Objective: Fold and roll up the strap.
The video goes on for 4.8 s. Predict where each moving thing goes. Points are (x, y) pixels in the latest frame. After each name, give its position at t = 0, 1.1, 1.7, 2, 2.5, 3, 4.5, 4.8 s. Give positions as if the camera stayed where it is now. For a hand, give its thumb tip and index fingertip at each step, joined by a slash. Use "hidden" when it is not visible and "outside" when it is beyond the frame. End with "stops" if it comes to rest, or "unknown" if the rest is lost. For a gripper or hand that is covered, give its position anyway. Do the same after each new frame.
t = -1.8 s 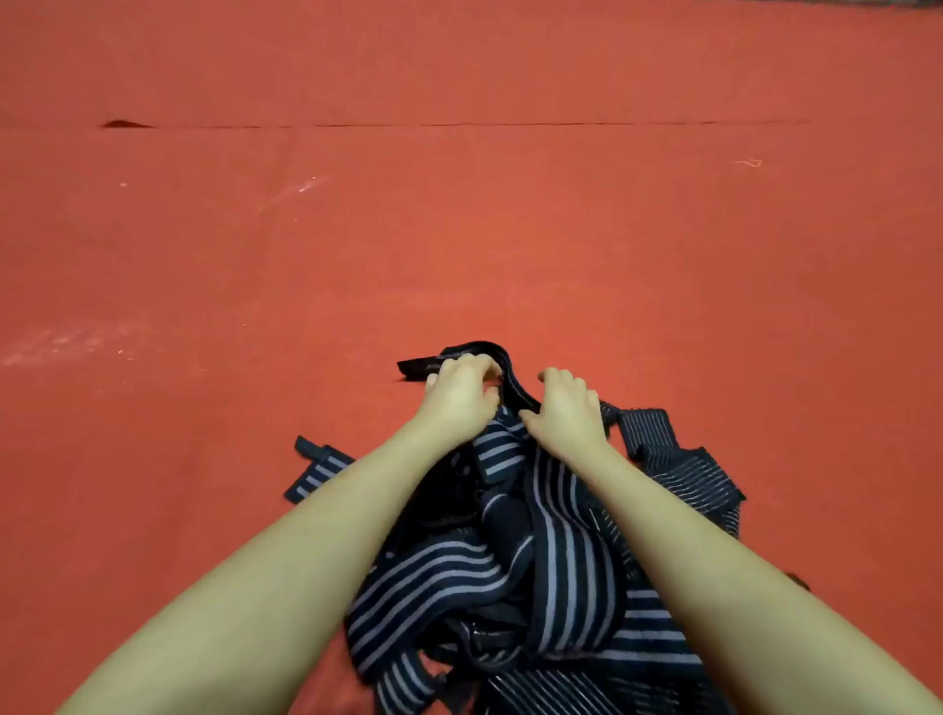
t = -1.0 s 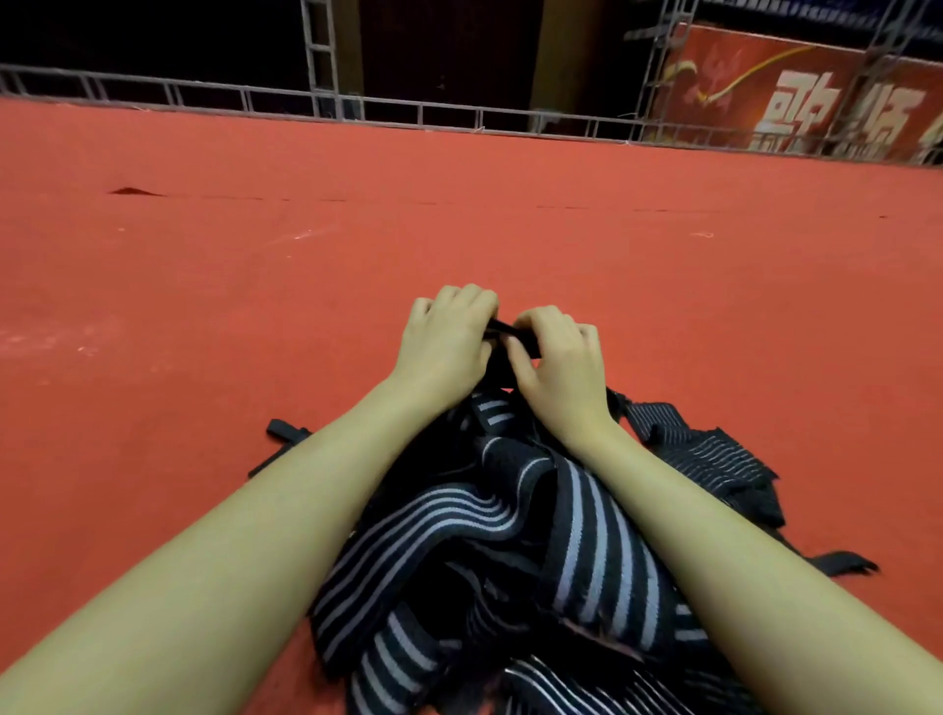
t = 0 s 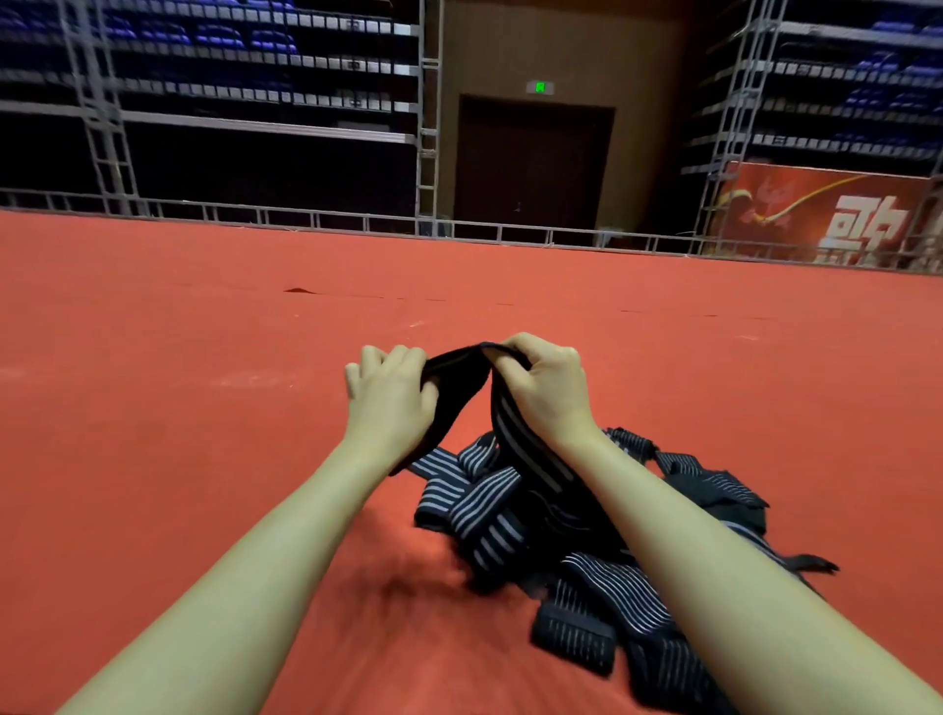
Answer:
black strap with grey stripes: (504, 391) (480, 519) (461, 544) (444, 586) (345, 685) (347, 592) (354, 516) (358, 536)
left hand: (419, 374)/(416, 370) (318, 440)/(343, 412) (346, 381)/(360, 373) (343, 357)/(362, 346) (305, 329)/(332, 309) (343, 407)/(354, 387) (341, 445)/(348, 423) (339, 449)/(347, 436)
right hand: (497, 350)/(496, 361) (467, 457)/(457, 456) (477, 411)/(472, 430) (448, 412)/(466, 436) (401, 418)/(418, 448) (385, 448)/(387, 458) (377, 453)/(388, 429) (391, 450)/(387, 438)

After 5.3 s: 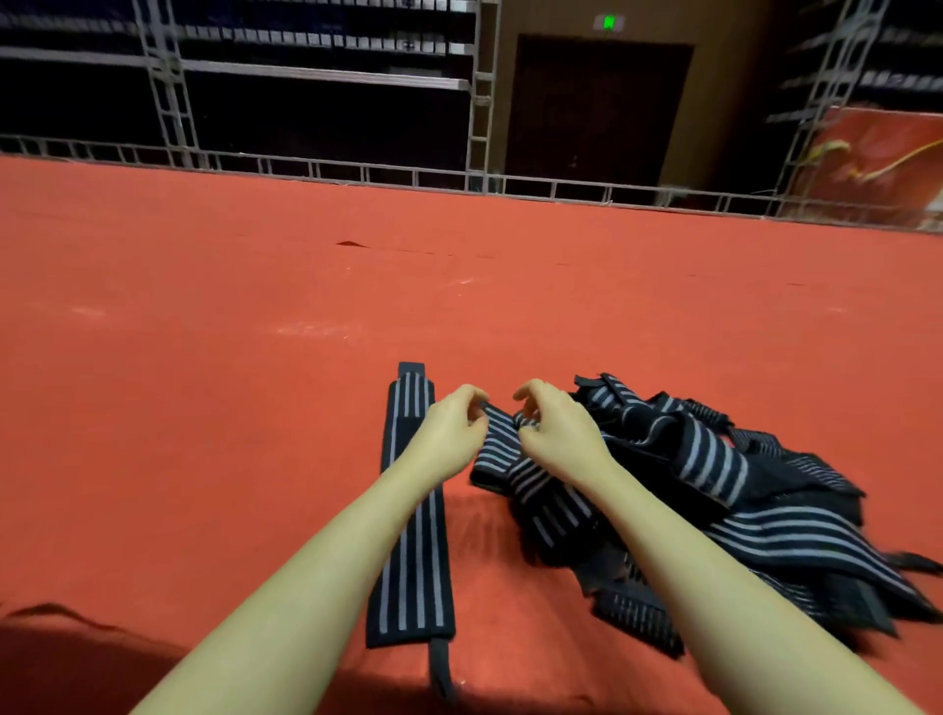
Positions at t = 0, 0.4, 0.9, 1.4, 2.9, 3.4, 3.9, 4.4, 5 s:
black strap with grey stripes: hidden (547, 454) (563, 368) (571, 383) (614, 427) (608, 441) (592, 416) (539, 440) (566, 486)
left hand: (480, 413)/(488, 397) (548, 477)/(538, 434) (540, 343)/(552, 342) (541, 328)/(518, 330) (598, 444)/(615, 380) (605, 409)/(589, 393) (609, 365)/(593, 356) (548, 351)/(559, 320) (577, 365)/(578, 349)
right hand: (529, 423)/(515, 396) (576, 428)/(565, 427) (585, 356)/(569, 346) (627, 407)/(606, 402) (634, 421)/(626, 432) (639, 436)/(643, 417) (644, 358)/(629, 357) (628, 362)/(623, 368) (641, 384)/(613, 380)

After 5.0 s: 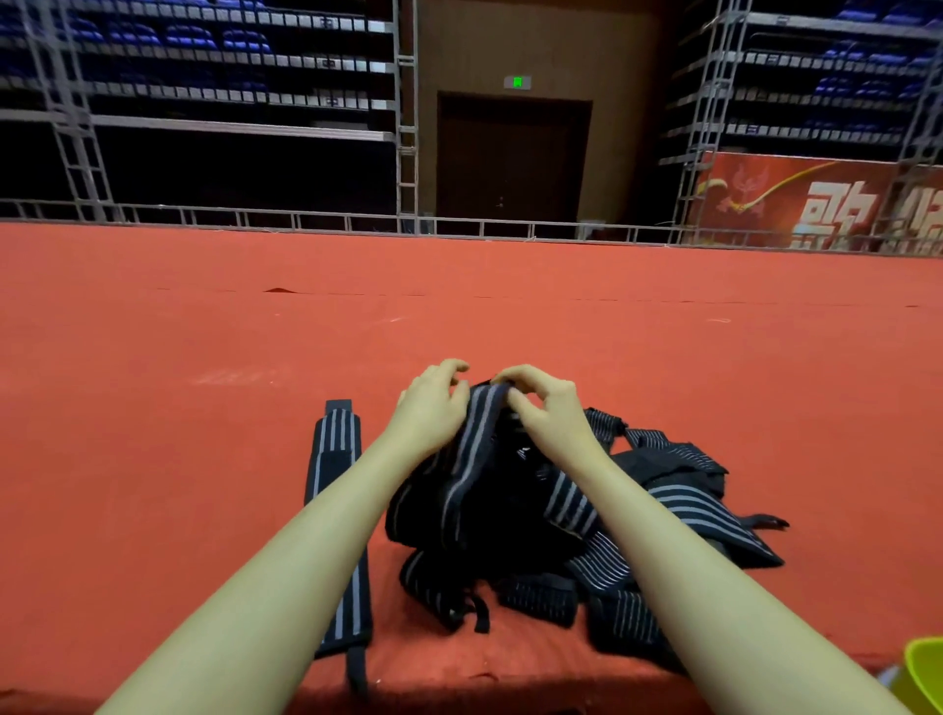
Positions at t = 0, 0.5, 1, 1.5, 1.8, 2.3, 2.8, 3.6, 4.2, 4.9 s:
black strap with grey stripes: (460, 486) (504, 525) (506, 524) (517, 522) (505, 498) (459, 469) (426, 441) (401, 515) (382, 514) (402, 500)
left hand: (462, 382)/(466, 369) (476, 420)/(479, 395) (483, 411)/(495, 374) (483, 384)/(492, 384) (454, 366)/(466, 356) (451, 324)/(456, 329) (401, 250)/(395, 250) (426, 260)/(392, 255) (362, 307)/(371, 304) (384, 304)/(384, 287)
right hand: (510, 392)/(488, 391) (525, 435)/(513, 409) (505, 416)/(512, 416) (523, 407)/(526, 409) (509, 380)/(518, 394) (469, 342)/(477, 335) (434, 308)/(451, 311) (406, 358)/(405, 342) (387, 419)/(396, 387) (408, 324)/(403, 331)

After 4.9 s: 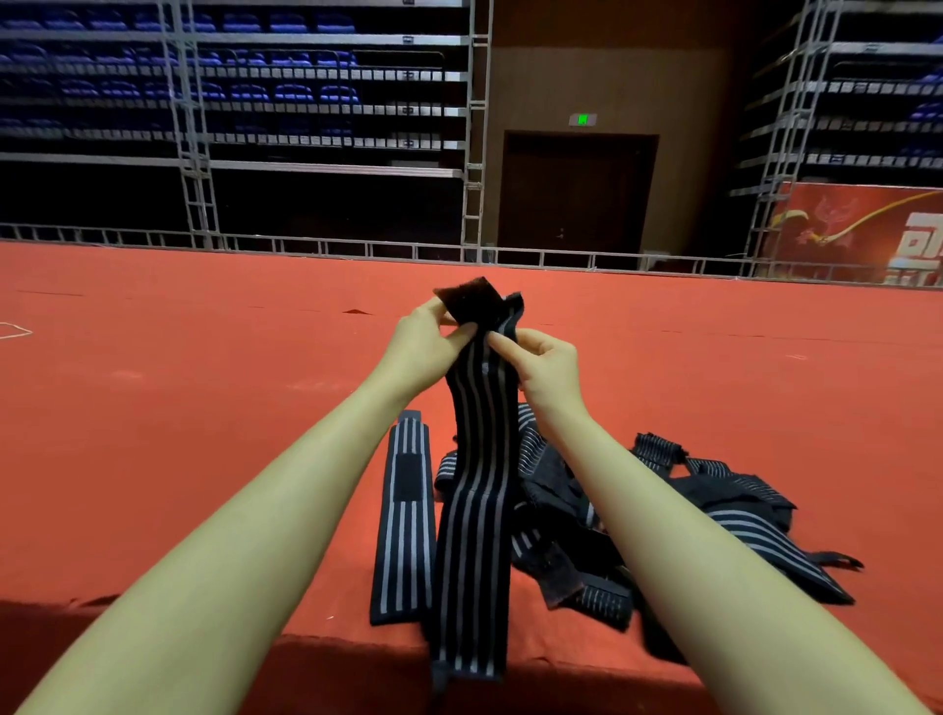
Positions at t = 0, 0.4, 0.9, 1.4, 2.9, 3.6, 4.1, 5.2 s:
black strap with grey stripes: (405, 513) (405, 513) (405, 513) (405, 513) (405, 513) (436, 524) (439, 525) (406, 468)
black strap with grey stripes: (479, 486) (492, 497) (467, 468) (426, 478) (384, 524) (391, 528) (390, 520) (373, 494)
left hand: (472, 321)/(472, 308) (498, 366)/(497, 354) (452, 347)/(454, 343) (420, 325)/(425, 318) (381, 424)/(382, 420) (365, 423)/(366, 424) (366, 420)/(370, 423) (360, 370)/(364, 376)
right hand: (491, 338)/(487, 344) (520, 342)/(516, 365) (482, 440)/(484, 445) (444, 424)/(446, 427) (387, 415)/(390, 417) (413, 414)/(429, 414) (413, 418)/(422, 411) (420, 363)/(416, 365)

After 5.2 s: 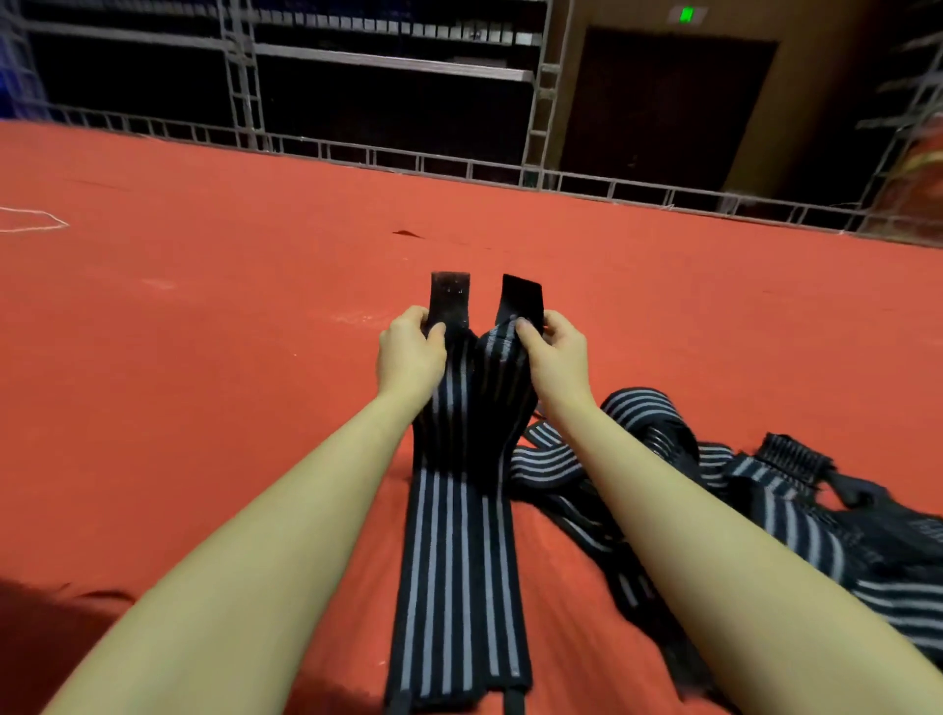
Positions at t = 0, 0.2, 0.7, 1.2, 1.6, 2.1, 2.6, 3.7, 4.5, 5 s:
black strap with grey stripes: (498, 479) (523, 497) (584, 550) (584, 552) (594, 547) (665, 541) (703, 536) (852, 547) outside (653, 672)
black strap with grey stripes: (442, 494) (453, 491) (469, 482) (481, 527) (491, 521) (529, 498) (526, 483) (560, 445) (666, 641) (616, 660)
left hand: (434, 322)/(439, 332) (449, 305)/(456, 309) (478, 276)/(483, 268) (558, 342)/(558, 345) (565, 340)/(574, 338) (606, 275)/(634, 227) (616, 164)/(651, 101) (752, 6)/outside (740, 315)/(746, 310) (639, 468)/(618, 439)
right hand: (520, 323)/(514, 325) (543, 312)/(537, 315) (598, 295)/(584, 306) (588, 331)/(582, 347) (616, 303)/(612, 322) (679, 189)/(680, 202) (665, 263)/(658, 273) (811, 57)/(822, 11) (752, 342)/(750, 301) (645, 490)/(652, 444)

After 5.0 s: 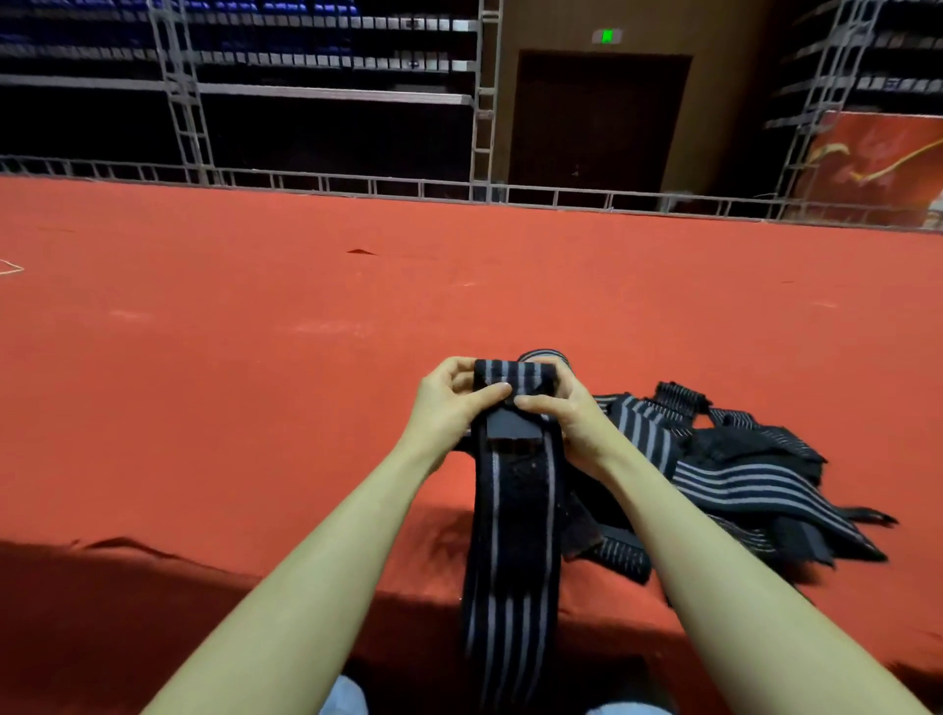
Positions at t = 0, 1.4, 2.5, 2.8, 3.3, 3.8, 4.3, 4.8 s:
black strap with grey stripes: (517, 516) (446, 536) (437, 531) (437, 531) (447, 527) (442, 513) (441, 497) (447, 483)
black strap with grey stripes: (498, 519) (428, 540) (423, 535) (427, 534) (436, 530) (434, 516) (434, 500) (442, 485)
left hand: (505, 386)/(492, 370) (440, 414)/(424, 418) (427, 469)/(426, 437) (424, 457)/(427, 430) (436, 455)/(413, 426) (423, 482)/(432, 445) (437, 462)/(419, 430) (415, 458)/(431, 431)
right hand: (512, 402)/(517, 372) (452, 452)/(466, 419) (446, 456)/(444, 433) (453, 457)/(458, 438) (446, 458)/(458, 420) (449, 449)/(447, 445) (446, 464)/(453, 436) (455, 452)/(457, 435)

